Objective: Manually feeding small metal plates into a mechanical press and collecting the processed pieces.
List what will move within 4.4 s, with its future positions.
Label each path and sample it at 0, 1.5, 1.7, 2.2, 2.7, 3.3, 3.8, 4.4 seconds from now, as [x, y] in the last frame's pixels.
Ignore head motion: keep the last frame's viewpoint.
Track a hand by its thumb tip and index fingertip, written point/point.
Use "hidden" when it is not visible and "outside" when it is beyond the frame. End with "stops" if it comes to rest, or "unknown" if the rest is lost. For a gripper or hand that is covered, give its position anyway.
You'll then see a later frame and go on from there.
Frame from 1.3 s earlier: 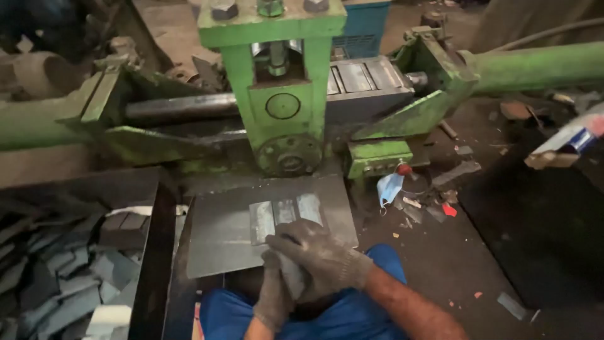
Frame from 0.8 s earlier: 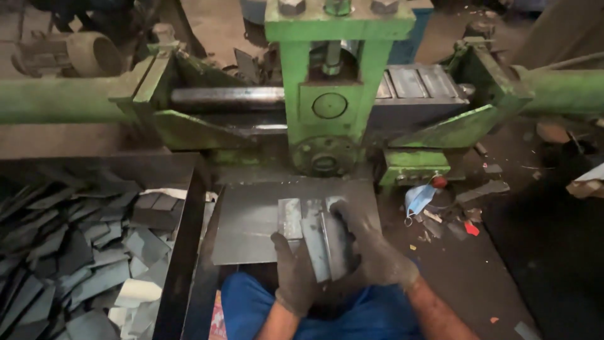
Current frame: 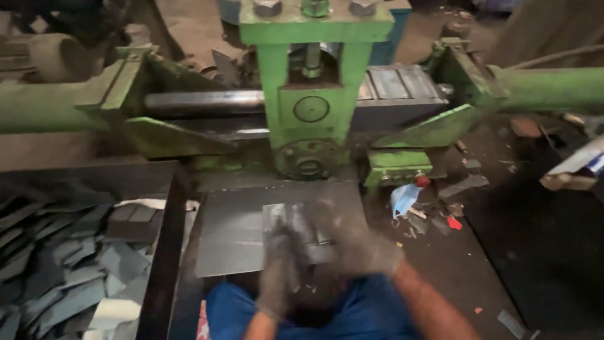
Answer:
stack of gray metal blanks: [294, 255] [238, 230] [239, 229] [239, 230] [242, 224] [240, 226] stops
embossed metal plate: [415, 82] [324, 216] stops
embossed metal plate: [388, 83] [388, 83] [388, 83] [388, 83] [380, 74] [334, 201] [299, 223] [299, 223]
left hand: [283, 246]/[291, 249] [243, 235]/[229, 210] [245, 236]/[231, 212] [246, 235]/[230, 210] [249, 230]/[235, 208] [245, 234]/[231, 211] [244, 236]/[230, 211] [242, 240]/[230, 212]
right hand: [326, 262]/[310, 210] [332, 222]/[340, 213] [326, 242]/[328, 195] [333, 225]/[317, 185] [374, 83]/[392, 80] [346, 209]/[351, 184] [296, 237]/[304, 205] [308, 249]/[295, 193]

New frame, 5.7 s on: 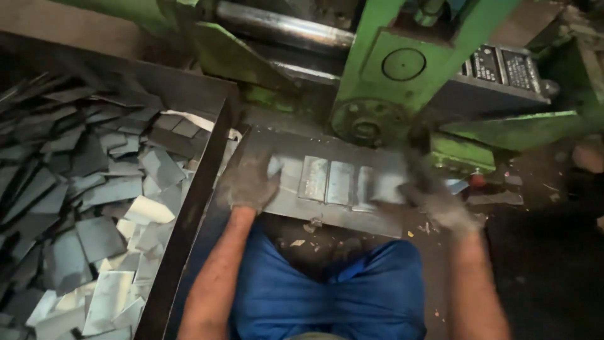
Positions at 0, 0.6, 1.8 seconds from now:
stack of gray metal blanks: [274, 167] [285, 162] [389, 254]
embossed metal plate: [390, 181] [306, 182] [337, 175]
left hand: [279, 172]/[272, 151] [293, 161]/[295, 157] [387, 225]/[403, 222]
right hand: [399, 191]/[409, 147] [307, 213]/[309, 150] [394, 273]/[398, 212]

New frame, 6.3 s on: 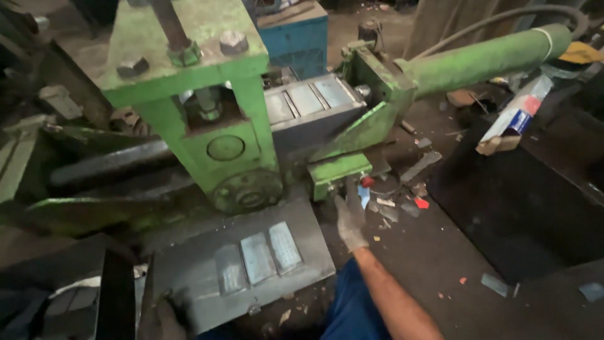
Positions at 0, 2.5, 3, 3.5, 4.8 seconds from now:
left hand: [161, 299]/[165, 283] outside outside outside outside/[288, 315]

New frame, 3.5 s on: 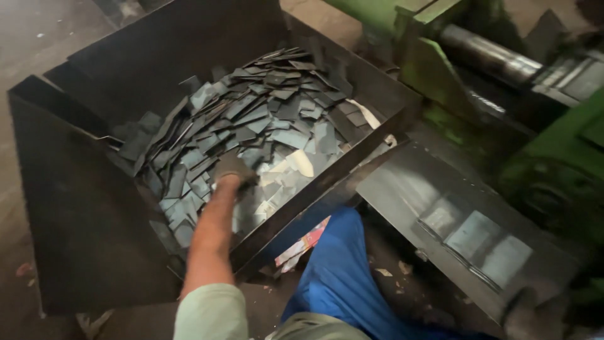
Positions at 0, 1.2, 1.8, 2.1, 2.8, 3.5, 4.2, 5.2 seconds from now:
gray metal plate: outside outside [540, 59] [535, 51] [502, 40] [445, 218] [466, 233] [474, 228]
gray metal plate: outside outside outside outside outside outside outside [594, 72]
stack of dark metal blanks: [243, 187] [432, 313] [563, 333] [566, 329] [554, 328] [546, 323] [546, 319] [546, 316]
left hand: [257, 180]/[238, 162] [420, 290]/[447, 287] [555, 72]/[533, 57] [549, 63]/[524, 50] [519, 36]/[511, 32] [445, 210]/[438, 204] [458, 258]/[485, 208] [568, 81]/[544, 60]
right hand: [535, 310]/[569, 306] [432, 328]/[470, 272] [536, 316]/outside [536, 312]/outside [527, 310]/[603, 321] [519, 305]/[593, 310] [519, 305]/[593, 309] [521, 302]/[598, 307]

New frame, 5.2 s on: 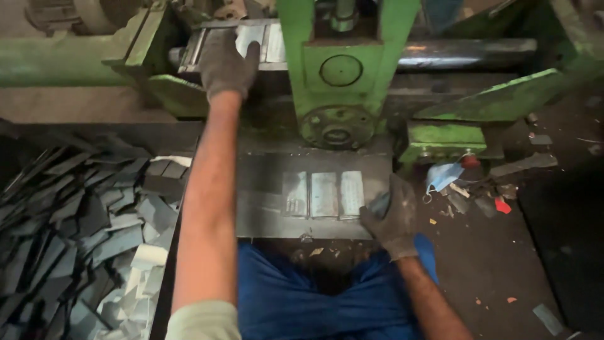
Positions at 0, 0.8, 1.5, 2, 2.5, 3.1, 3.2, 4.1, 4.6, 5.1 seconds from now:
gray metal plate: [248, 40] [308, 173] [328, 193] [319, 187] stops
gray metal plate: [276, 43] [276, 43] [276, 43] [276, 43] [265, 34] [320, 189] [341, 192] [356, 197] [350, 187] [350, 187]
stack of dark metal blanks: [379, 205] [379, 202] [377, 203] [378, 201] [378, 201] [385, 206] [388, 206] [388, 205] [393, 207] [293, 268]
left hand: [256, 47]/[232, 41] [297, 182]/[290, 175] [331, 222]/[335, 166] [282, 102]/[271, 87] [279, 22]/[272, 24] [313, 195]/[305, 185] [336, 199]/[329, 193] [366, 223]/[366, 169] [378, 228]/[364, 178] [272, 232]/[309, 226]
right hand: [364, 209]/[393, 174] [365, 208]/[391, 174] [363, 208]/[391, 174] [363, 206]/[389, 173] [365, 208]/[393, 174] [365, 208]/[396, 180] [369, 206]/[405, 182] [372, 206]/[405, 181] [372, 207]/[409, 181] [288, 297]/[259, 240]

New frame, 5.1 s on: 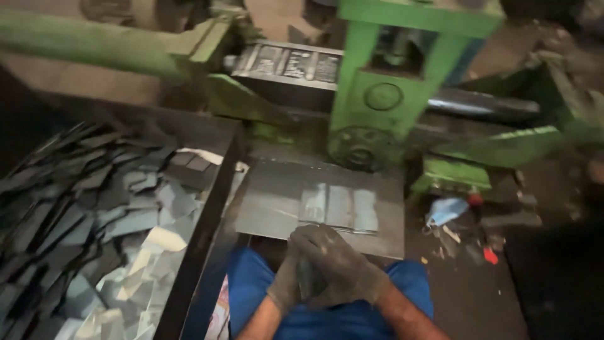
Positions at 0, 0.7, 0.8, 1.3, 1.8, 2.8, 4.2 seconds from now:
stack of dark metal blanks: [310, 276] [268, 95] [260, 57] [262, 41] [318, 59] hidden hidden
left hand: [288, 240]/[323, 240] [281, 207]/[270, 190] [280, 205]/[267, 188] [280, 208]/[266, 190] [279, 205]/[266, 188] [281, 205]/[268, 190] [276, 203]/[270, 191]
right hand: [309, 300]/[293, 239] [268, 126]/[254, 51] [263, 88]/[249, 8] [262, 66]/[255, 3] [294, 38]/[318, 5] [294, 60]/[286, 42] [392, 199]/[424, 186]

